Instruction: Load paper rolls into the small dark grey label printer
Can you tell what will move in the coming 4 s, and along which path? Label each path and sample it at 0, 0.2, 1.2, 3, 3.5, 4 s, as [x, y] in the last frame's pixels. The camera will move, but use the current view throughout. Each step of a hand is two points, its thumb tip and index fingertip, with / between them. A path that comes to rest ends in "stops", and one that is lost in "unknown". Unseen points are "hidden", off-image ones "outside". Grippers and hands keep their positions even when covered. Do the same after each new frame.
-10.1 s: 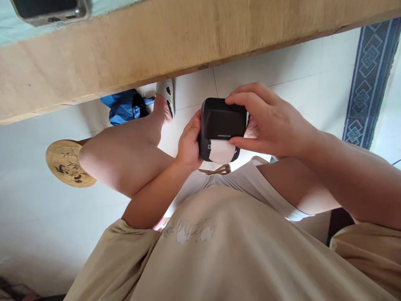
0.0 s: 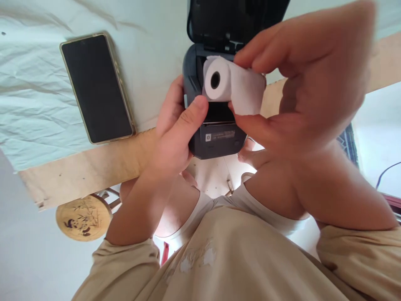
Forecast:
dark grey label printer: [216, 105] [218, 106] [224, 93] [234, 99] [231, 99] [232, 102]
thick white paper roll with small core: [261, 76] [231, 84] [226, 104] hidden hidden hidden
smartphone in a clear case: [98, 89] [98, 89] [98, 89] [103, 80] [139, 88] [135, 99]
left hand: [202, 89]/[210, 78] [202, 87]/[209, 76] [224, 142]/[202, 80] [124, 120]/[91, 56] [159, 119]/[143, 71] [136, 130]/[91, 61]

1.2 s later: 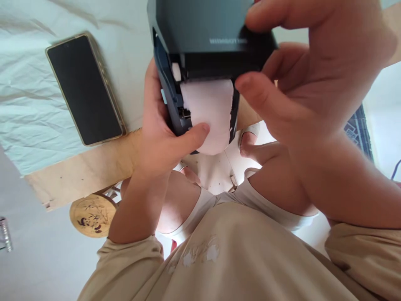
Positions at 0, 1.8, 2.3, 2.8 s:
dark grey label printer: [200, 84] [212, 90] [209, 90] [209, 93]
smartphone in a clear case: [86, 90] [91, 84] [128, 89] [118, 102]
left hand: [208, 137]/[180, 72] [115, 121]/[75, 59] [150, 118]/[127, 69] [125, 131]/[73, 63]
right hand: [239, 76]/[237, 27] [232, 115]/[234, 23] [227, 109]/[220, 30] [222, 113]/[216, 27]

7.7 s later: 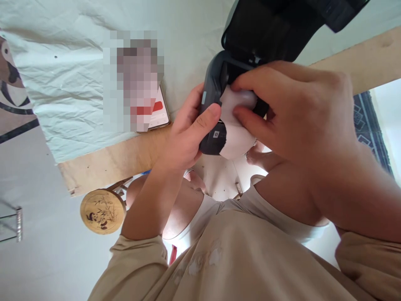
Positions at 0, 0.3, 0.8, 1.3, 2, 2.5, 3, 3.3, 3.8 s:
dark grey label printer: [229, 100] [227, 102] [223, 94] [224, 95] [215, 100] [218, 98] [220, 102] [218, 99] [222, 98]
thick white paper roll with small core: [239, 102] [252, 104] [356, 16] [337, 23] stops
thin white paper roll with wide black core: hidden hidden [270, 48] [270, 48] [270, 51] [306, 35] [241, 80] [223, 97] [224, 99]
left hand: [219, 100]/[225, 81] [212, 95]/[223, 89] [186, 84]/[214, 93] [185, 82]/[213, 85] [171, 80]/[210, 90] [181, 86]/[212, 89] [207, 90]/[215, 87] [196, 92]/[206, 89] [220, 115]/[210, 100]
right hand: [239, 106]/[235, 93] [261, 131]/[257, 95] [327, 36]/outside [290, 62]/outside [257, 63]/[262, 37] [302, 55]/outside [245, 108]/[237, 68] [239, 116]/[234, 115] unknown

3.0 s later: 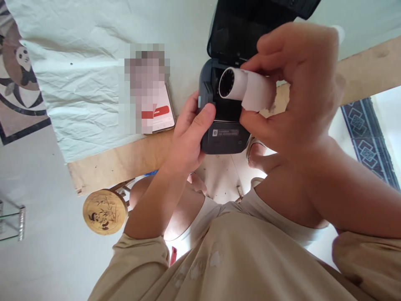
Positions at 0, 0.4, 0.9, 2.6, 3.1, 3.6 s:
dark grey label printer: [226, 107] [224, 105] [228, 103] [236, 106] [237, 108] [226, 102]
thin white paper roll with wide black core: [246, 87] [228, 103] [229, 104] [241, 102] [241, 109] hidden
left hand: [214, 96]/[220, 93] [204, 98]/[213, 95] [226, 120]/[216, 105] [217, 102]/[225, 97] [224, 111]/[232, 100] [197, 92]/[215, 104]
right hand: [249, 113]/[241, 76] [243, 120]/[239, 119] [290, 55]/outside [330, 50]/[308, 42] [243, 118]/[241, 103] unknown

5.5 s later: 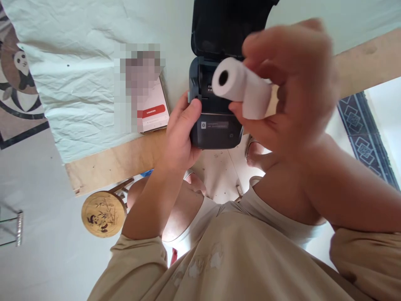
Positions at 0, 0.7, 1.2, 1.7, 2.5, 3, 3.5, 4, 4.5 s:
dark grey label printer: [217, 100] [212, 101] [218, 96] [223, 102] [217, 103] [220, 104] [226, 106] [225, 105] [220, 101]
thick white paper roll with small core: [241, 84] [212, 99] [219, 100] hidden hidden hidden [231, 103] [258, 90] [346, 28]
left hand: [197, 94]/[207, 97] [209, 113]/[204, 100] [215, 125]/[207, 101] [207, 120]/[207, 86] [171, 82]/[215, 90] [176, 85]/[212, 101] [208, 101]/[219, 89] [206, 100]/[219, 96] [178, 89]/[206, 104]
right hand: [233, 97]/[227, 72] [220, 149]/[221, 131] [253, 83]/[245, 50] [242, 109]/[237, 79] [230, 119]/[236, 49] [233, 132]/[242, 42] [244, 103]/[240, 96] [257, 110]/[263, 75] [309, 54]/[325, 17]

